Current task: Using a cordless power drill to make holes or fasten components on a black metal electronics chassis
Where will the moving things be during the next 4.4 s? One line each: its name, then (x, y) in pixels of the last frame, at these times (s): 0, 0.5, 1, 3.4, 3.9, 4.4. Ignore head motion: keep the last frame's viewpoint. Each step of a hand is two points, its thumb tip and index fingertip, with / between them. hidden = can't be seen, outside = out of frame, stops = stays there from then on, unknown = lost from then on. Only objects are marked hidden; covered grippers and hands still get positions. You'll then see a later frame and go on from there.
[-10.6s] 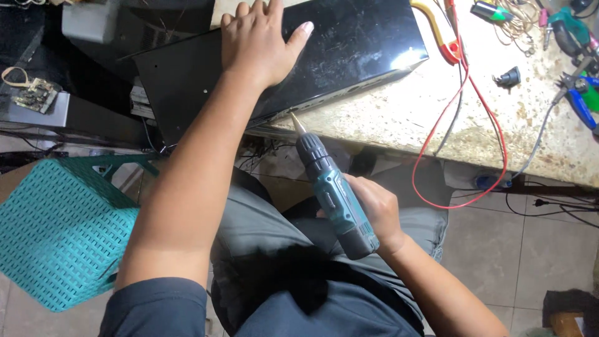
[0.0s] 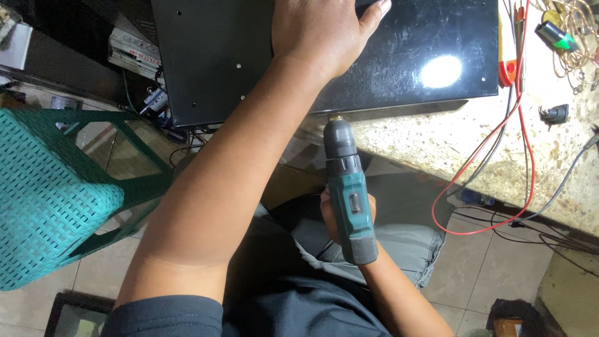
black metal electronics chassis: hidden hidden (321, 50) (325, 52) (332, 54) (339, 56)
teal cordless drill: (350, 192) (345, 193) (356, 193) (363, 194) (362, 192) (367, 253)
right hand: (328, 196)/(327, 193) (319, 201)/(319, 195) (327, 205)/(325, 197) (335, 202)/(335, 191) (329, 197)/(326, 192) (350, 248)/(362, 255)

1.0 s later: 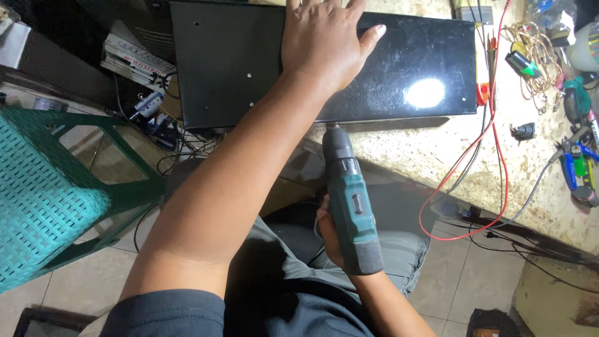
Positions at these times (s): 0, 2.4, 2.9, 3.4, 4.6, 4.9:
black metal electronics chassis: (324, 66) (328, 67) (335, 69) (342, 71) hidden hidden
teal cordless drill: (352, 198) (357, 200) (358, 197) (361, 257) (432, 277) (441, 266)
right hand: (324, 210)/(322, 202) (331, 208)/(330, 197) (327, 202)/(324, 197) (345, 252)/(356, 259) (397, 283)/(394, 284) (402, 274)/(401, 262)

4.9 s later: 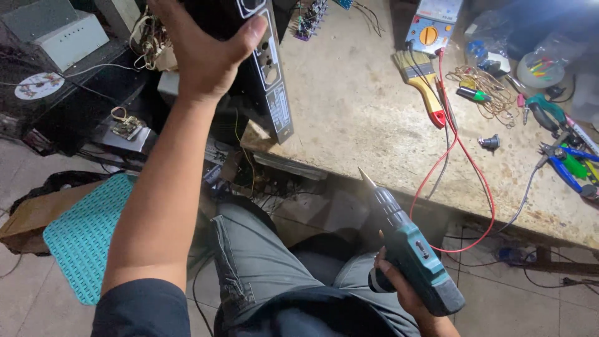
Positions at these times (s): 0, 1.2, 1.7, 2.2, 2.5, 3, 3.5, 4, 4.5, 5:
black metal electronics chassis: hidden (247, 18) (248, 31) (256, 36) (255, 34) (254, 30) (257, 28) (257, 36) stops
teal cordless drill: (415, 251) (372, 147) (374, 145) (375, 147) (372, 147) (376, 140) (382, 139) (371, 149) stops
right hand: (381, 261)/(380, 251) (350, 167)/(337, 150) (345, 164)/(340, 156) (345, 165)/(342, 163) (345, 165)/(344, 172) (347, 162)/(348, 171) (355, 161)/(357, 154) (338, 170)/(339, 178) (338, 180)/(337, 174) (338, 178)/(339, 173)

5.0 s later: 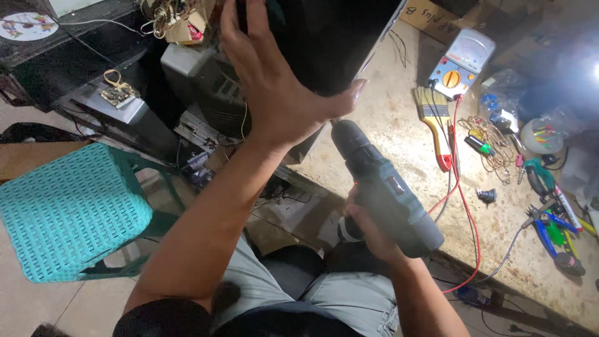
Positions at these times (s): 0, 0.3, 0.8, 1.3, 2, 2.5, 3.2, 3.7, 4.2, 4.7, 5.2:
teal cordless drill: (387, 190) (388, 187) (400, 184) (403, 180) (397, 183) (394, 184) (390, 190) (396, 188) (405, 183) stops
left hand: (358, 80)/outside (359, 80)/outside (362, 83)/outside (362, 84)/outside (361, 85)/outside (364, 83)/(268, 2) (360, 86)/(263, 18) (363, 87)/(270, 4) (365, 85)/outside (364, 86)/outside (362, 86)/(274, 6)
right hand: (349, 207)/(350, 203) (352, 204)/(353, 203) (361, 199)/(362, 204) (363, 191)/(360, 208) (360, 198)/(355, 209) (357, 201)/(353, 204) (350, 210)/(346, 205) (355, 212)/(353, 209) (366, 205)/(371, 188) (366, 198)/(368, 203) (365, 195)/(363, 203)

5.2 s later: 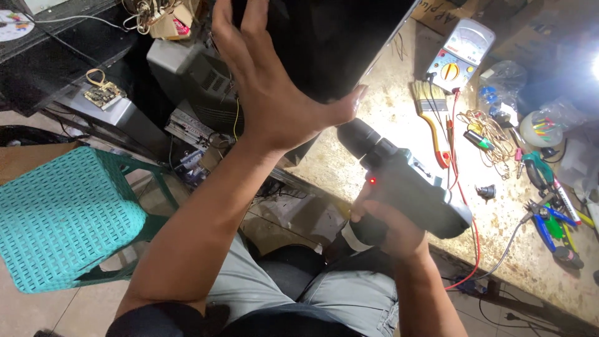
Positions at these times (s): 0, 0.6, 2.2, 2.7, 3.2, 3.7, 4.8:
black metal electronics chassis: (311, 54) (304, 57) (263, 52) (275, 118) (195, 81) (290, 99) (286, 109)
teal cordless drill: (403, 185) (397, 187) (471, 285) (530, 279) (515, 241) (532, 239) (511, 241)
left hand: (358, 86)/(261, 3) (358, 85)/(260, 3) (309, 92)/(181, 16) (310, 67)/(296, 20) (201, 104)/(184, 66) (247, 102)/(253, 41) (253, 127)/(259, 94)
right hand: (364, 202)/(362, 210) (361, 208)/(356, 199) (490, 292)/(437, 274) (524, 307)/(547, 277) (516, 269)/(535, 242) (499, 231)/(513, 212) (513, 268)/(542, 247)

